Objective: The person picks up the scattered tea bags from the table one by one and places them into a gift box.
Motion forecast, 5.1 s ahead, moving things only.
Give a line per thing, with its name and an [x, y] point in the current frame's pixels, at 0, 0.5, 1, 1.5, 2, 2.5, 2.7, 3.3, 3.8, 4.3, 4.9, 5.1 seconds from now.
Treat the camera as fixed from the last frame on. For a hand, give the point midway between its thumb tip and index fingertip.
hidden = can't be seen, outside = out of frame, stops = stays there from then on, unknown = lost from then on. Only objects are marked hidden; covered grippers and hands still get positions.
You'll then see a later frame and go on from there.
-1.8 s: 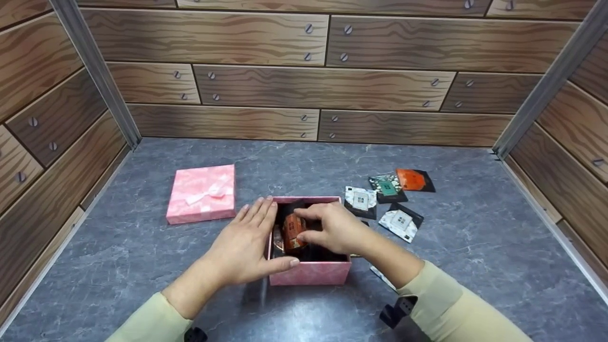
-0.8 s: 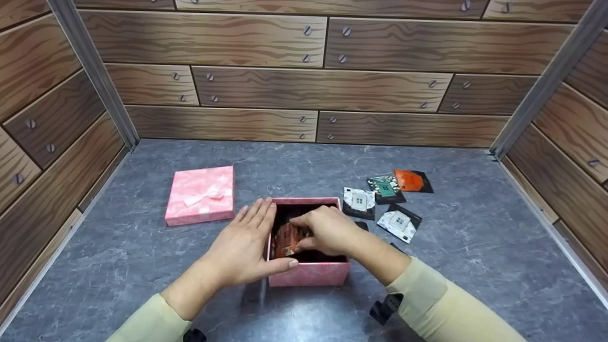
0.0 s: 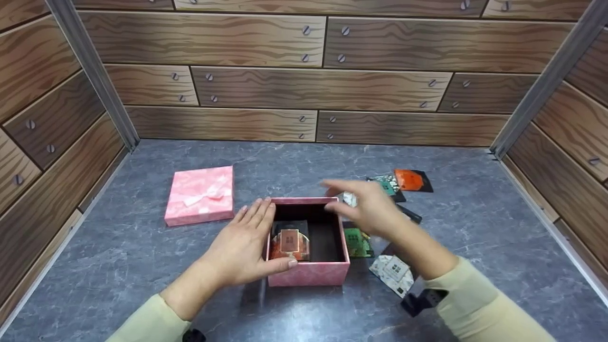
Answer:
orange tea bag: [412, 181] [412, 181] [412, 181] [414, 180] [412, 180] [411, 179] [411, 181] [412, 183] [412, 184] [417, 186] [430, 193] [434, 191]
right hand: [331, 198] [409, 159] [430, 171] [422, 181] [417, 186] [417, 190] [418, 191] [418, 188] [420, 187] [423, 189] [437, 193] [443, 192]

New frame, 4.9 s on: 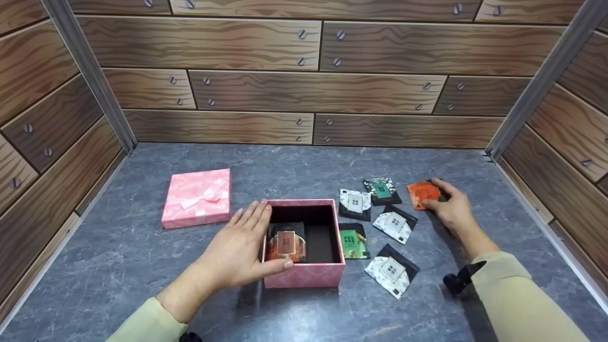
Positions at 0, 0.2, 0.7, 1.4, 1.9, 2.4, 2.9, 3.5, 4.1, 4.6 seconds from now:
orange tea bag: [425, 194] [429, 193] [430, 187] [373, 175] [323, 198] [297, 220] [291, 232] [289, 235] [284, 238] [286, 241]
right hand: [433, 194] [439, 194] [445, 183] [388, 177] [340, 200] [311, 218] [299, 228] [296, 233] [294, 238] [301, 222]

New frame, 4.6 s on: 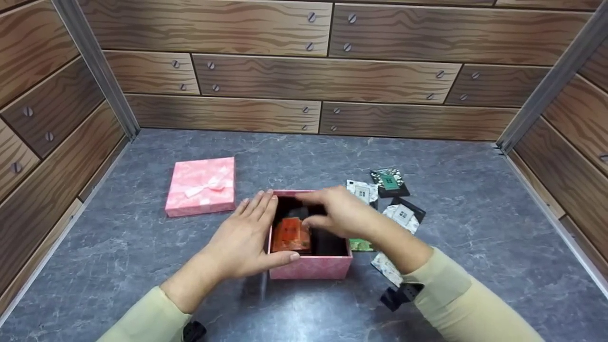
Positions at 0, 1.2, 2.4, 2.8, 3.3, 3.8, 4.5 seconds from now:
right hand: [308, 213] [420, 194] [414, 211] stops

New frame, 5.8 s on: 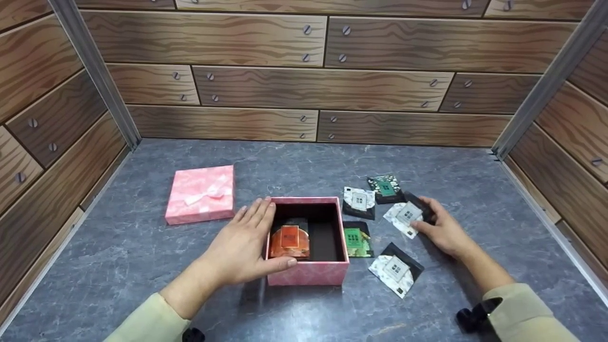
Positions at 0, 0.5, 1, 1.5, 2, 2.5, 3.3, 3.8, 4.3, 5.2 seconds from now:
white and black tea bag: [409, 215] [407, 204] [385, 189] [344, 189] [310, 204] [298, 221] [287, 231] [286, 232] [287, 233] [291, 236]
right hand: [419, 213] [421, 194] [399, 193] [360, 192] [326, 208] [313, 221] [301, 229] [299, 231] [302, 227] [373, 205]

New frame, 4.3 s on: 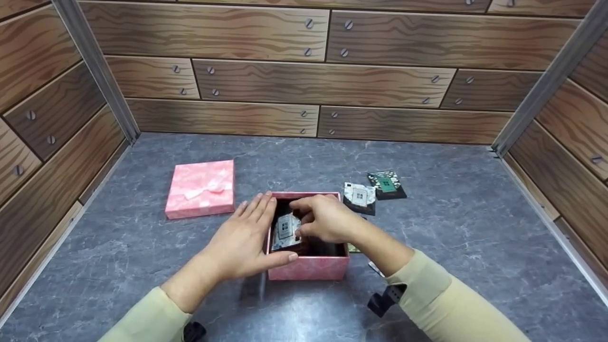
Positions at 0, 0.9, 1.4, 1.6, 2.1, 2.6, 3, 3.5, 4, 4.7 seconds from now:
white and black tea bag: [375, 269] [375, 269] [375, 269] [375, 269] [401, 262] [399, 263] [396, 254] [396, 248] [398, 250] [407, 250]
right hand: [302, 222] [374, 200] [395, 241] [400, 247] [399, 255] [399, 254] [399, 249] [400, 244] [402, 239] [410, 234]

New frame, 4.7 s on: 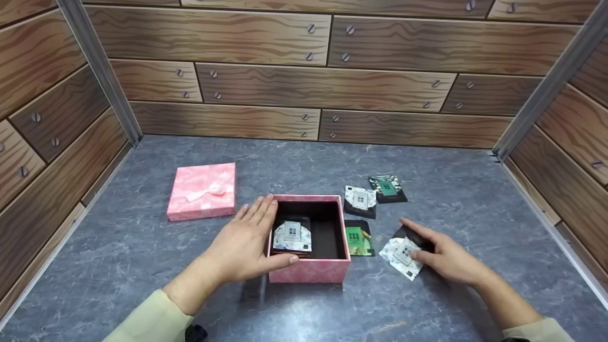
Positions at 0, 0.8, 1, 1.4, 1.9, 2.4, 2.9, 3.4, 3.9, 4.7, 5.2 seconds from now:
white and black tea bag: [407, 252] [403, 226] [399, 214] [370, 197] [325, 199] [304, 216] [291, 228] [289, 231] [288, 233] [296, 235] [296, 235]
right hand: [411, 238] [415, 224] [410, 215] [383, 203] [338, 205] [317, 220] [304, 230] [302, 233] [301, 233] [340, 190] [378, 197]

